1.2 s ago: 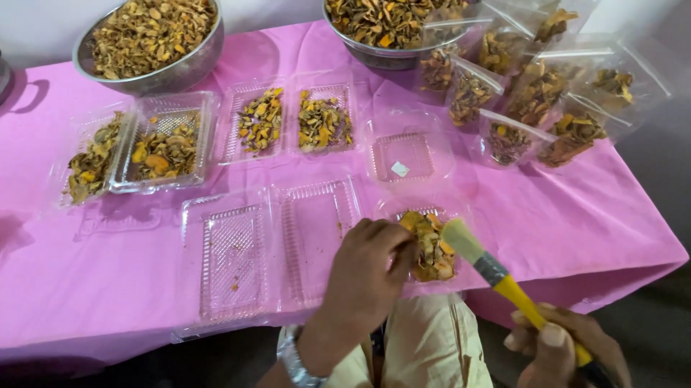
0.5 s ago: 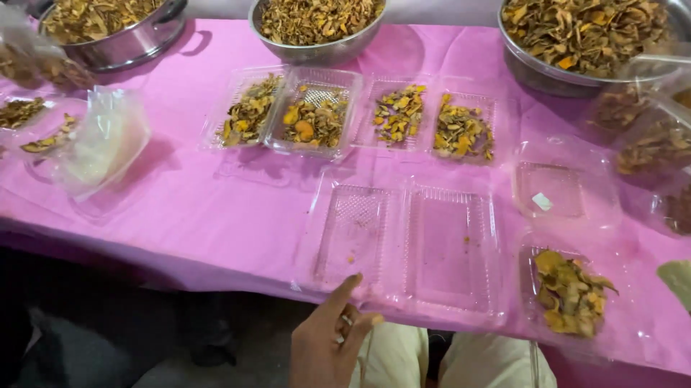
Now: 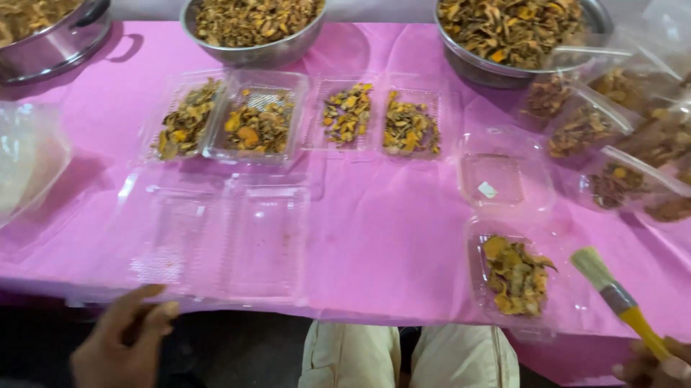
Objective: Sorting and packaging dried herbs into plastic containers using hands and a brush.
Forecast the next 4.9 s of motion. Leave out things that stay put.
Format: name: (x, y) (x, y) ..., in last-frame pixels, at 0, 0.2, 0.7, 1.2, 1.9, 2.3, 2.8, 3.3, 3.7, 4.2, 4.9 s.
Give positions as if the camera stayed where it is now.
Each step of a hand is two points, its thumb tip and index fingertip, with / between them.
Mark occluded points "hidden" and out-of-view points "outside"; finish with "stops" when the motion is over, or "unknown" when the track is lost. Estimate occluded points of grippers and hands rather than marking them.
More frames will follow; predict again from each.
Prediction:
yellow-handled brush: (632, 315) (607, 323) (565, 304) (579, 289) (413, 140) (299, 102) (290, 99) (311, 86) (503, 217) (522, 253) (517, 252)
empty clear clamshell container: (221, 239) (193, 233) (182, 231) (182, 231) (182, 231) (182, 231) (182, 231) (182, 231) (182, 231) (182, 231) (162, 230)
clear clamshell container of dried herbs: (221, 121) (221, 121) (221, 121) (221, 121) (221, 121) (223, 118) (227, 117) (222, 111) (326, 204) (358, 233) (350, 243)
left hand: (167, 304)/(156, 285) (133, 286)/(129, 272) (66, 305)/(60, 289) (275, 222)/(271, 207) (139, 134)/(122, 124) (154, 132)/(149, 136) (157, 135)/(148, 130) (126, 108)/(127, 109) (232, 197)/(242, 196) (269, 222)/(271, 230) (231, 293)/(220, 267)
right hand: (677, 340)/(631, 343) (643, 363)/(633, 340) (588, 323)/(576, 329) (599, 313)/(569, 312) (405, 141)/(418, 162) (278, 120)/(305, 127) (282, 119)/(300, 118) (304, 114)/(320, 116) (412, 202)/(445, 204) (438, 245)/(463, 242) (431, 257)/(463, 249)

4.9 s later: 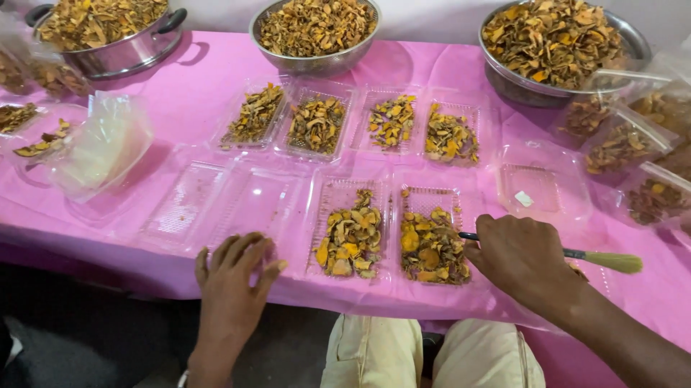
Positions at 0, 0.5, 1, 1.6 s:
yellow-handled brush: (551, 250) (553, 256) outside outside
empty clear clamshell container: (225, 207) (202, 204) stops
left hand: (281, 266)/(272, 244) (306, 257)/(300, 226) (311, 257)/(312, 227) (522, 324)/(535, 325)
right hand: (466, 251)/(497, 245) (466, 257)/(497, 255) (614, 301)/(610, 278) outside

